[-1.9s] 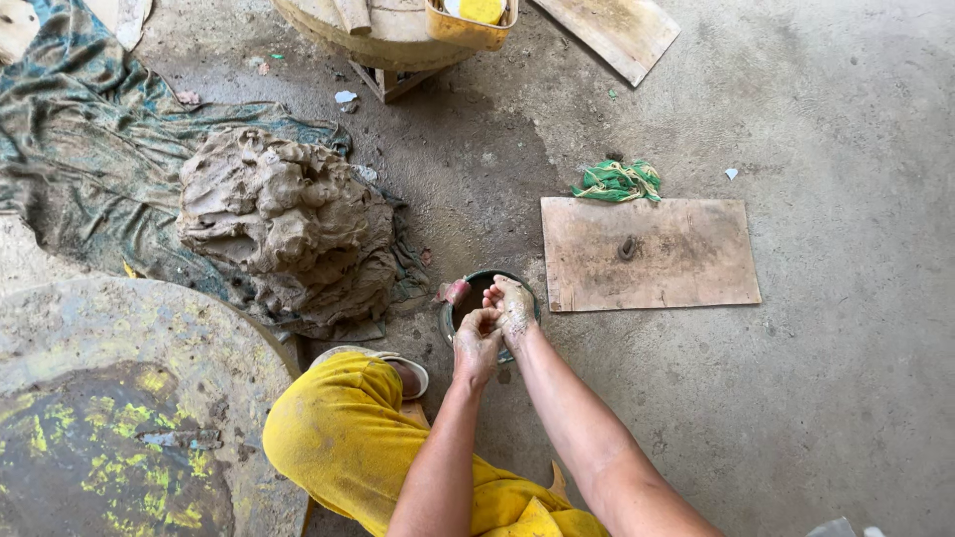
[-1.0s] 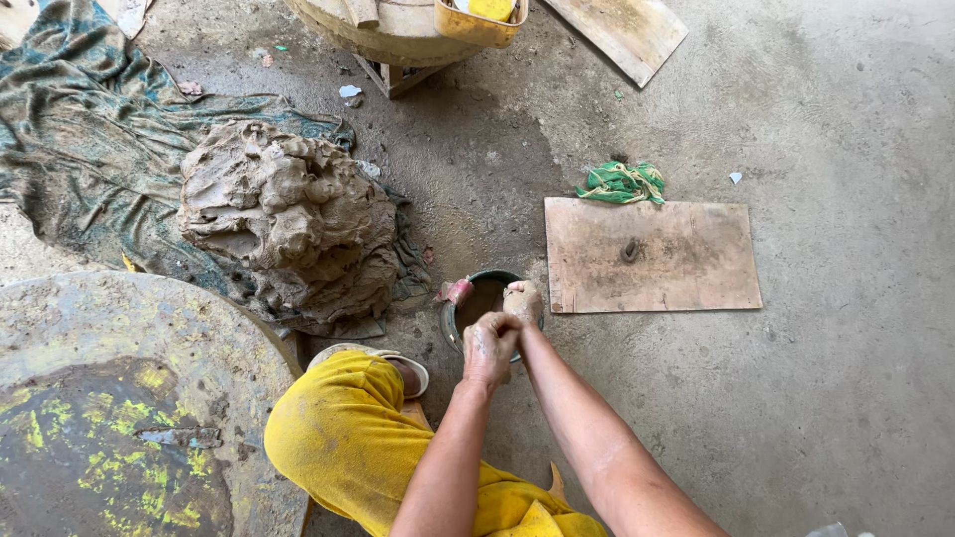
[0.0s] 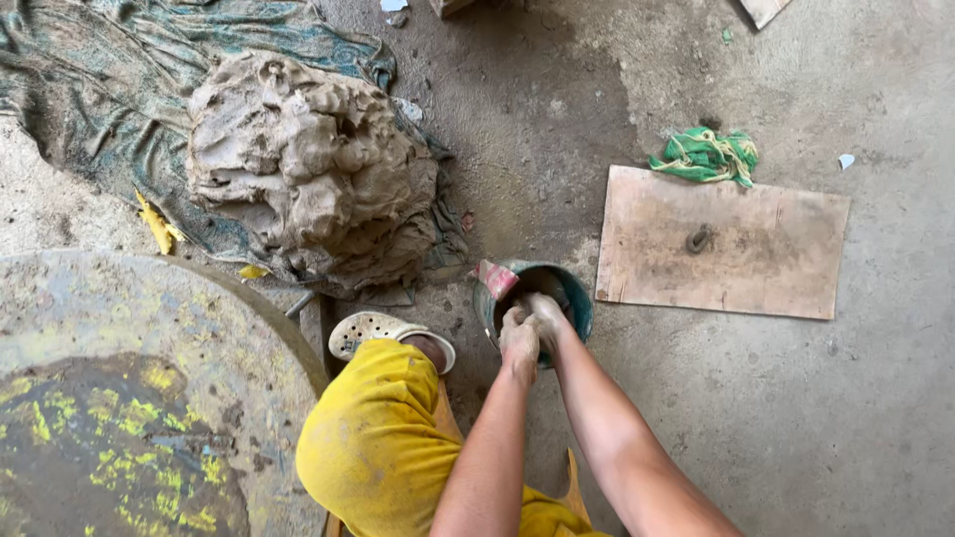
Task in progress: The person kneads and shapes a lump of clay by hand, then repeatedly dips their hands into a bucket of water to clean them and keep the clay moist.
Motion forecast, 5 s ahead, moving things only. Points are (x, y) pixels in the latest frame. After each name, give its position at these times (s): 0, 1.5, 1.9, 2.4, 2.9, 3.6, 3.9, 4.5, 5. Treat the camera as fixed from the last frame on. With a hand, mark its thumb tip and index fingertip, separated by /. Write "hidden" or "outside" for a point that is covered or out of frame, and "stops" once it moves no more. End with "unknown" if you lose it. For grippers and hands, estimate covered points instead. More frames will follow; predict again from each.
left hand: (533, 319)/(518, 309) (531, 295)/(523, 301) (574, 327)/(562, 326) (579, 332)/(579, 320) (558, 307)/(545, 304) (541, 315)/(536, 307) (526, 304)/(538, 304) (556, 313)/(538, 297) (557, 315)/(551, 299)
right hand: (511, 297)/(505, 287) (551, 284)/(544, 298) (539, 268)/(545, 287) (536, 259)/(534, 261) (543, 279)/(542, 275) (537, 278)/(523, 286) (531, 278)/(528, 277) (539, 272)/(540, 266) (542, 277)/(541, 275)

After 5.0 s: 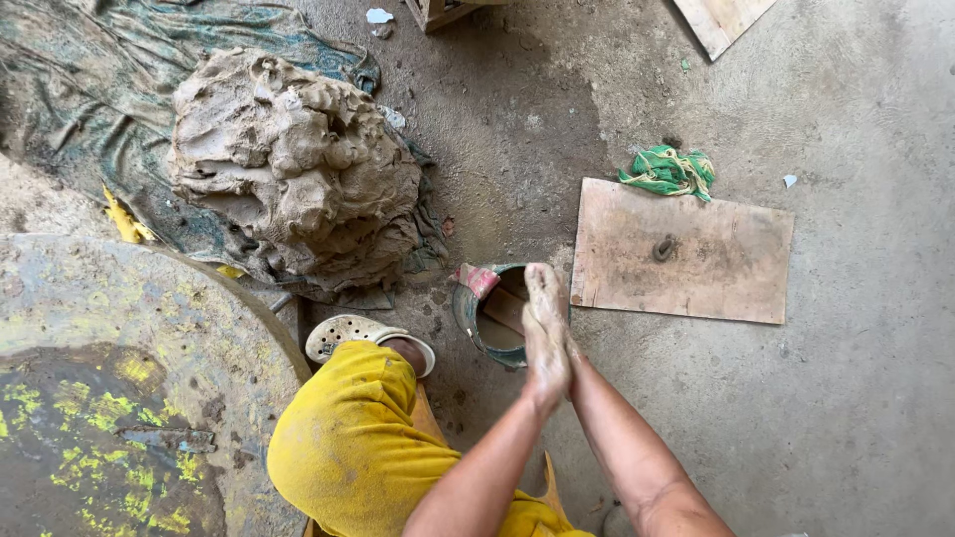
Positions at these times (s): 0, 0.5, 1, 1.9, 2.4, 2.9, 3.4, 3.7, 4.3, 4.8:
left hand: (547, 312)/(540, 297) (533, 303)/(537, 315) (535, 319)/(537, 315) (571, 326)/(559, 313) (545, 328)/(542, 321) (519, 313)/(492, 299) (561, 318)/(520, 309) (553, 308)/(535, 305) (525, 299)/(542, 318) (537, 314)/(532, 308)
right hand: (531, 276)/(530, 275) (519, 300)/(525, 284) (530, 296)/(526, 308) (536, 335)/(541, 318) (519, 300)/(521, 294) (511, 291)/(503, 298) (542, 280)/(533, 294) (528, 283)/(526, 300) (529, 280)/(511, 298) (533, 297)/(529, 284)

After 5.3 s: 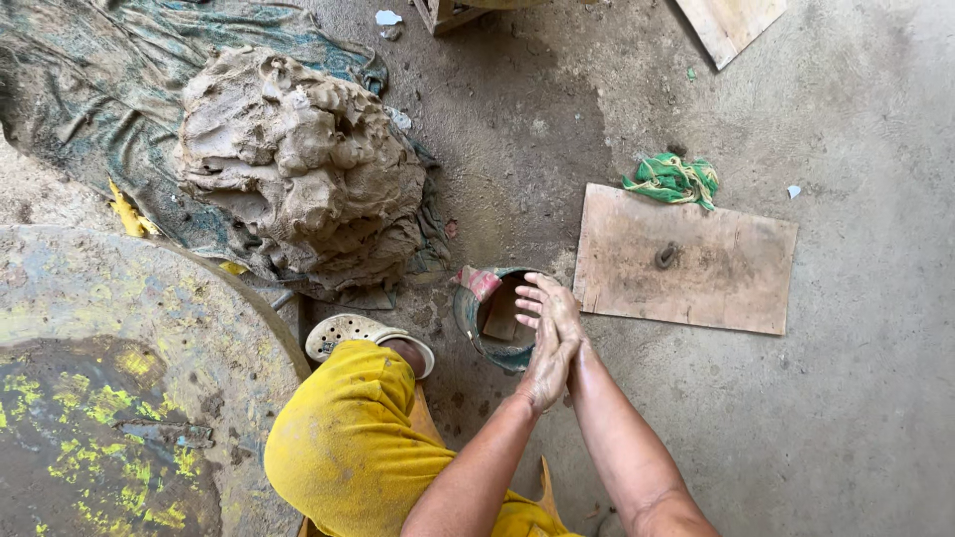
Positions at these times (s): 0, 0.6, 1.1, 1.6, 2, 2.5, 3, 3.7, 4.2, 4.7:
left hand: (577, 332)/(544, 297) (556, 318)/(544, 312) (516, 297)/(533, 293) (519, 297)/(523, 311) (532, 313)/(522, 298) (526, 298)/(523, 302) (535, 310)/(531, 307) (555, 343)/(552, 299) (541, 323)/(545, 312) (523, 323)/(514, 312)
right hand: (537, 276)/(530, 276) (539, 274)/(539, 276) (533, 297)/(530, 280) (515, 324)/(515, 284) (519, 327)/(527, 284) (521, 346)/(517, 297) (518, 368)/(509, 326) (533, 329)/(525, 322) (510, 287)/(503, 293) (549, 341)/(535, 340)

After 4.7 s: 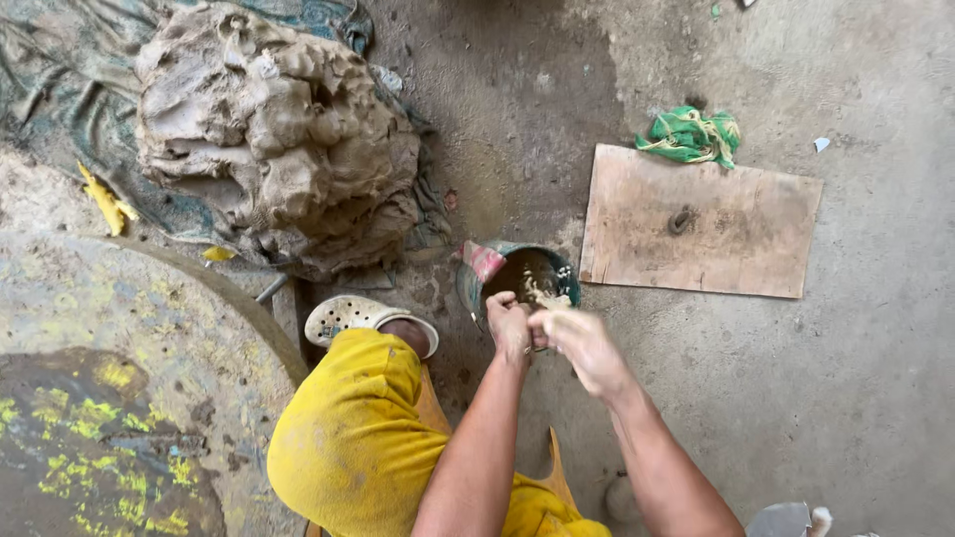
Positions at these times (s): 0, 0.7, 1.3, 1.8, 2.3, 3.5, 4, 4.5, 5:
left hand: (523, 308)/(513, 296) (521, 305)/(515, 293) (521, 298)/(515, 292) (524, 297)/(529, 295) (516, 294)/(525, 293) (520, 310)/(493, 304) (491, 275)/(516, 285) (562, 308)/(527, 322) (579, 318)/(556, 283)
right hand: (551, 329)/(537, 329) (574, 377)/(544, 363) (497, 280)/(501, 273) (539, 385)/(517, 357) (515, 341)/(513, 303) (506, 276)/(499, 279) (539, 265)/(539, 291) (509, 258)/(520, 273) (529, 242)/(529, 240)

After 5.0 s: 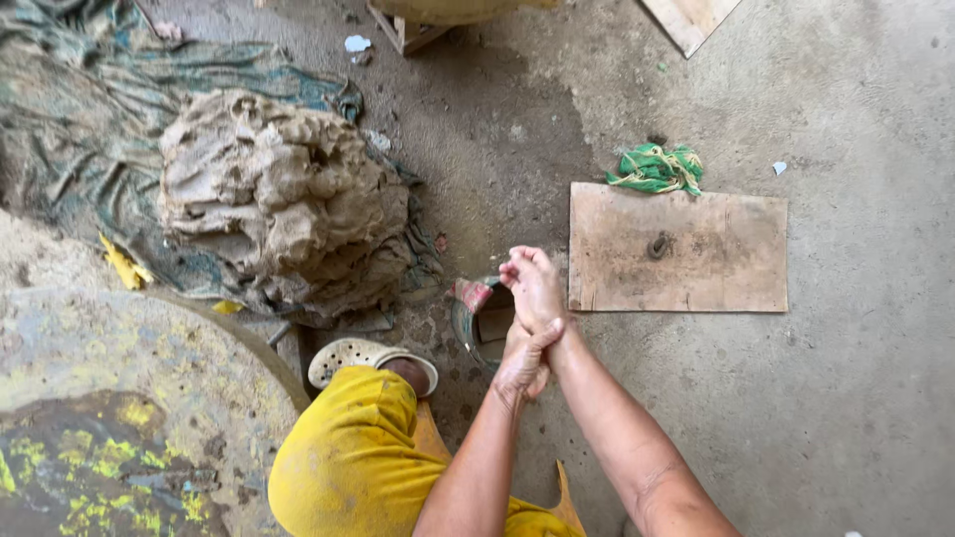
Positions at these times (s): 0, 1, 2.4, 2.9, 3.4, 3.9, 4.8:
left hand: (562, 321)/(542, 292) (545, 320)/(539, 298) (536, 324)/(535, 281) (537, 333)/(541, 285) (545, 347)/(560, 307) (542, 352)/(565, 307) (525, 341)/(540, 291)
right hand: (514, 255)/(514, 253) (515, 290)/(520, 275) (538, 257)/(527, 269) (535, 280)/(527, 274) (540, 296)/(528, 286) (566, 297)/(550, 285) (551, 303)/(539, 291)

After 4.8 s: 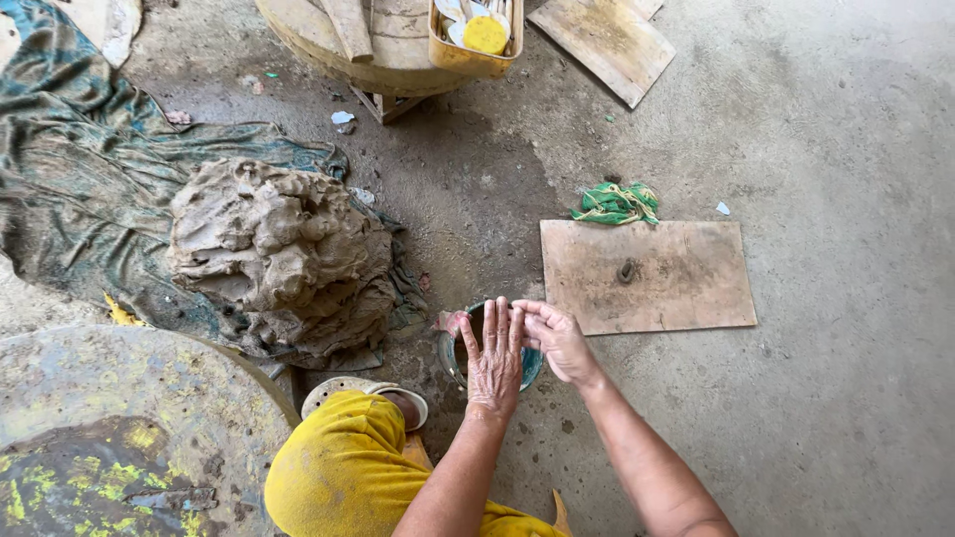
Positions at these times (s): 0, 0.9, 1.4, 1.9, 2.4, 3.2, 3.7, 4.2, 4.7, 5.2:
left hand: (511, 354)/(517, 304) (522, 358)/(532, 309) (522, 325)/(479, 280) (502, 319)/(506, 332) (495, 308)/(508, 336) (487, 319)/(499, 331) (488, 311)/(500, 324) (513, 330)/(503, 313) (532, 329)/(534, 331) (512, 341)/(504, 330)
right hand: (528, 313)/(517, 305) (538, 309)/(528, 314) (518, 332)/(513, 345) (488, 328)/(494, 308) (494, 325)/(485, 303) (483, 371)/(479, 321) (485, 375)/(483, 331) (503, 381)/(487, 335) (501, 342)/(494, 350) (481, 357)/(485, 345)

